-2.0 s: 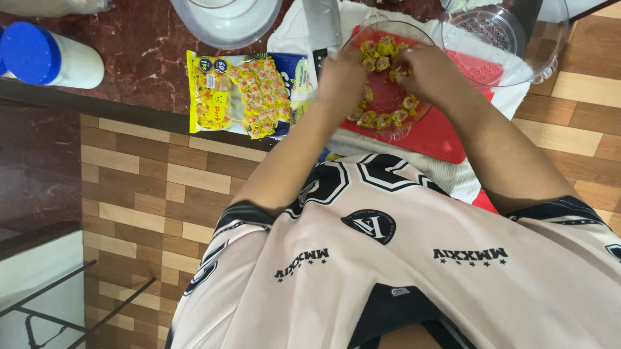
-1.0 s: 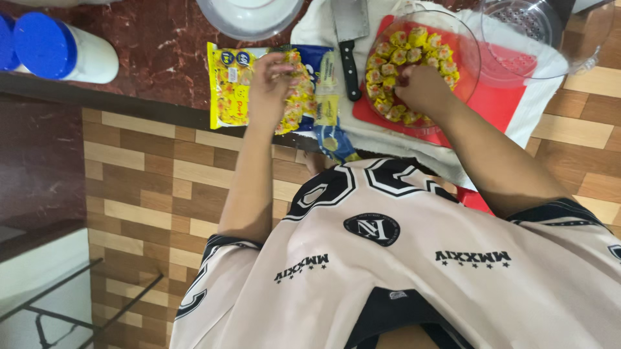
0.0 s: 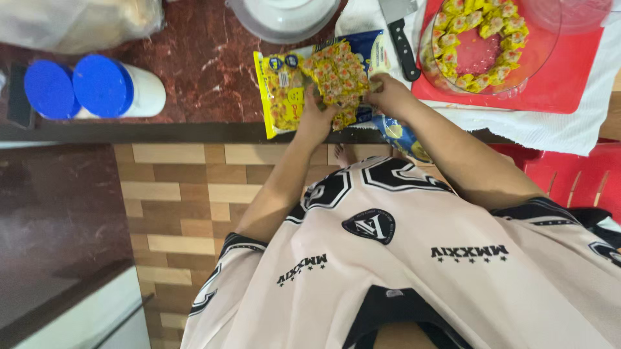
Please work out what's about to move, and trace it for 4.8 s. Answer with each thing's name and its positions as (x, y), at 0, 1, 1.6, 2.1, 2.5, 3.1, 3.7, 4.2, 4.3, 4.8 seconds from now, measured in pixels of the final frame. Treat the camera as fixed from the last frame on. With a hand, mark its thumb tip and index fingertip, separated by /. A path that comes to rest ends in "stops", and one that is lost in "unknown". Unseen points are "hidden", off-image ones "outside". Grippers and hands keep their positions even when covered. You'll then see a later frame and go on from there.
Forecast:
slab of frozen yellow dumplings: (339, 80) (325, 82) (287, 92) (284, 97) (282, 99) (272, 101) stops
short strip of yellow dumplings: hidden hidden (385, 46) (386, 42) (398, 54) (405, 83) (411, 82) (418, 73) (418, 72) (422, 68)
left hand: (336, 106)/(313, 82) (300, 96)/(315, 51) (293, 97)/(304, 65) (283, 108)/(287, 81) (281, 110)/(290, 84) (275, 113)/(282, 86) (272, 116)/(280, 91) stops
right hand: (366, 98)/(372, 81) (368, 42)/(353, 31) (394, 42)/(368, 38) (405, 36)/(391, 20) (406, 57)/(401, 43) (408, 74)/(405, 74) (413, 94)/(408, 88) (427, 76)/(425, 62) (426, 75)/(419, 66) (429, 75)/(416, 54)

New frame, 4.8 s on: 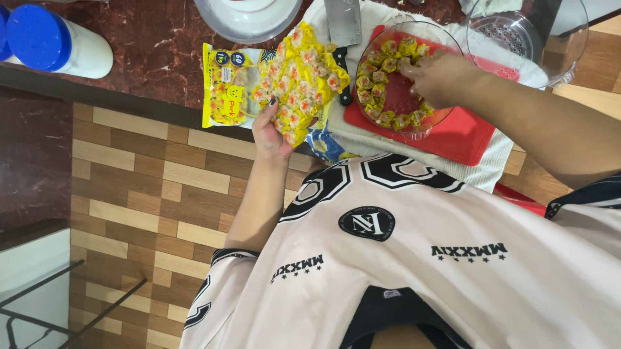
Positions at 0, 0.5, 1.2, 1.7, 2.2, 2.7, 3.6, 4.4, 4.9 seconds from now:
slab of frozen yellow dumplings: (300, 82) (300, 81) (305, 77) (314, 71) (341, 60) (340, 58) (337, 61) (339, 63) (343, 62)
left hand: (273, 103)/(284, 80) (273, 101)/(283, 81) (279, 95)/(285, 74) (286, 91)/(297, 69) (309, 76)/(323, 60) (308, 76)/(321, 58) (305, 79)/(321, 59) (310, 84)/(321, 62) (314, 84)/(323, 60)
right hand: (421, 98)/(412, 77) (439, 78)/(425, 62) (419, 106)/(407, 101) (425, 103)/(410, 98) (423, 97)/(414, 96) (422, 101)/(418, 100) (435, 89)/(428, 87) (412, 67)/(405, 63) (392, 63)/(384, 63)

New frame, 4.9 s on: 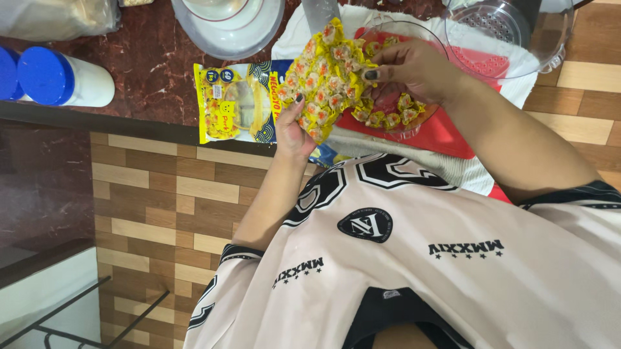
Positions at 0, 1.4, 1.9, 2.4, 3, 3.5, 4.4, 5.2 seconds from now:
slab of frozen yellow dumplings: (327, 78) (305, 77) (308, 77) (331, 96) (332, 105) (303, 108) (303, 103) (315, 102)
yellow dumpling: (368, 75) (386, 96) hidden hidden hidden hidden hidden hidden
yellow dumpling: hidden hidden hidden (358, 57) (362, 68) (373, 69) (400, 89) hidden
left hand: (302, 100)/(309, 77) (282, 104)/(291, 78) (285, 103)/(295, 77) (311, 114)/(305, 67) (306, 125)/(311, 75) (281, 124)/(281, 81) (280, 121)/(282, 87) (299, 120)/(297, 71)
right hand: (373, 75)/(366, 76) (388, 100)/(385, 92) (371, 58)/(368, 63) (358, 58)/(348, 52) (369, 64)/(346, 55) (383, 73)/(373, 59) (411, 85)/(393, 88) (354, 77)/(349, 80)

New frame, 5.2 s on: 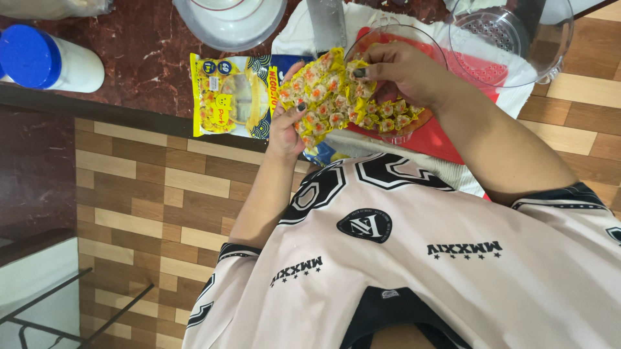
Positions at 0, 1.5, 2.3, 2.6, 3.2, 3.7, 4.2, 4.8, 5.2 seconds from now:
slab of frozen yellow dumplings: (321, 96) (305, 102) (308, 99) (318, 96) (321, 99) (305, 103) (298, 99) stops
yellow dumpling: (359, 72) (386, 75) (377, 74) hidden hidden hidden hidden hidden hidden
yellow dumpling: hidden hidden hidden hidden (360, 92) (380, 77) (393, 82) (390, 82) hidden
left hand: (305, 113)/(304, 63) (284, 120)/(283, 72) (290, 115)/(288, 73) (300, 115)/(297, 68) (305, 114)/(303, 66) (286, 118)/(288, 73) (280, 113)/(283, 79) (282, 115)/(282, 80) (284, 111)/(288, 82)
right hand: (363, 71)/(356, 74) (382, 85)/(377, 68) (382, 85)/(377, 75) (367, 73)/(361, 74) (365, 91)/(359, 89) (390, 72)/(372, 74) (401, 86)/(395, 75) (395, 92)/(394, 77) (385, 91)/(384, 72)

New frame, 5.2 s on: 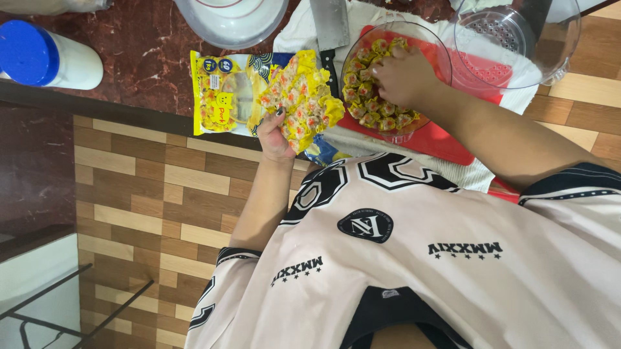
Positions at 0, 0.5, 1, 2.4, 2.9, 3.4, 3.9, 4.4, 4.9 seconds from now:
right hand: (383, 92)/(382, 73) (374, 82)/(378, 80) (393, 99)/(393, 82) (400, 88)/(389, 83) (398, 70)/(403, 63) (402, 99)/(397, 83) (394, 105)/(389, 83) (405, 97)/(398, 94) (403, 88)/(399, 82)

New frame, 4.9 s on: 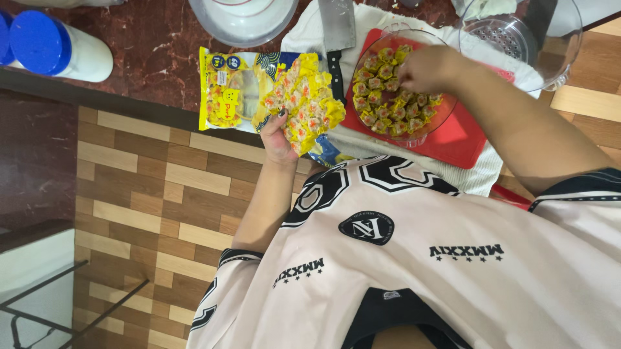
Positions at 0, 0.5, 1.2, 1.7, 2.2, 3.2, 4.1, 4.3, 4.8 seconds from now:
slab of frozen yellow dumplings: (303, 102) (303, 102) (333, 109) (339, 109) (326, 113) (309, 115) (306, 114) (306, 114) (299, 110)
yellow dumpling: hidden hidden (352, 70) (359, 77) (377, 39) (388, 102) stops
left hand: (284, 115)/(288, 86) (285, 114)/(286, 86) (319, 118)/(317, 71) (320, 121)/(325, 74) (306, 124)/(309, 78) (290, 124)/(289, 82) (287, 123)/(290, 85) (287, 125)/(285, 85) (283, 121)/(282, 84)
right hand: (407, 88)/(404, 83) (403, 104)/(396, 100) (341, 73)/(337, 67) (360, 73)/(349, 66) (391, 32)/(376, 23) (394, 104)/(389, 97) (402, 108)/(387, 95) (399, 108)/(392, 97) (400, 102)/(400, 97)

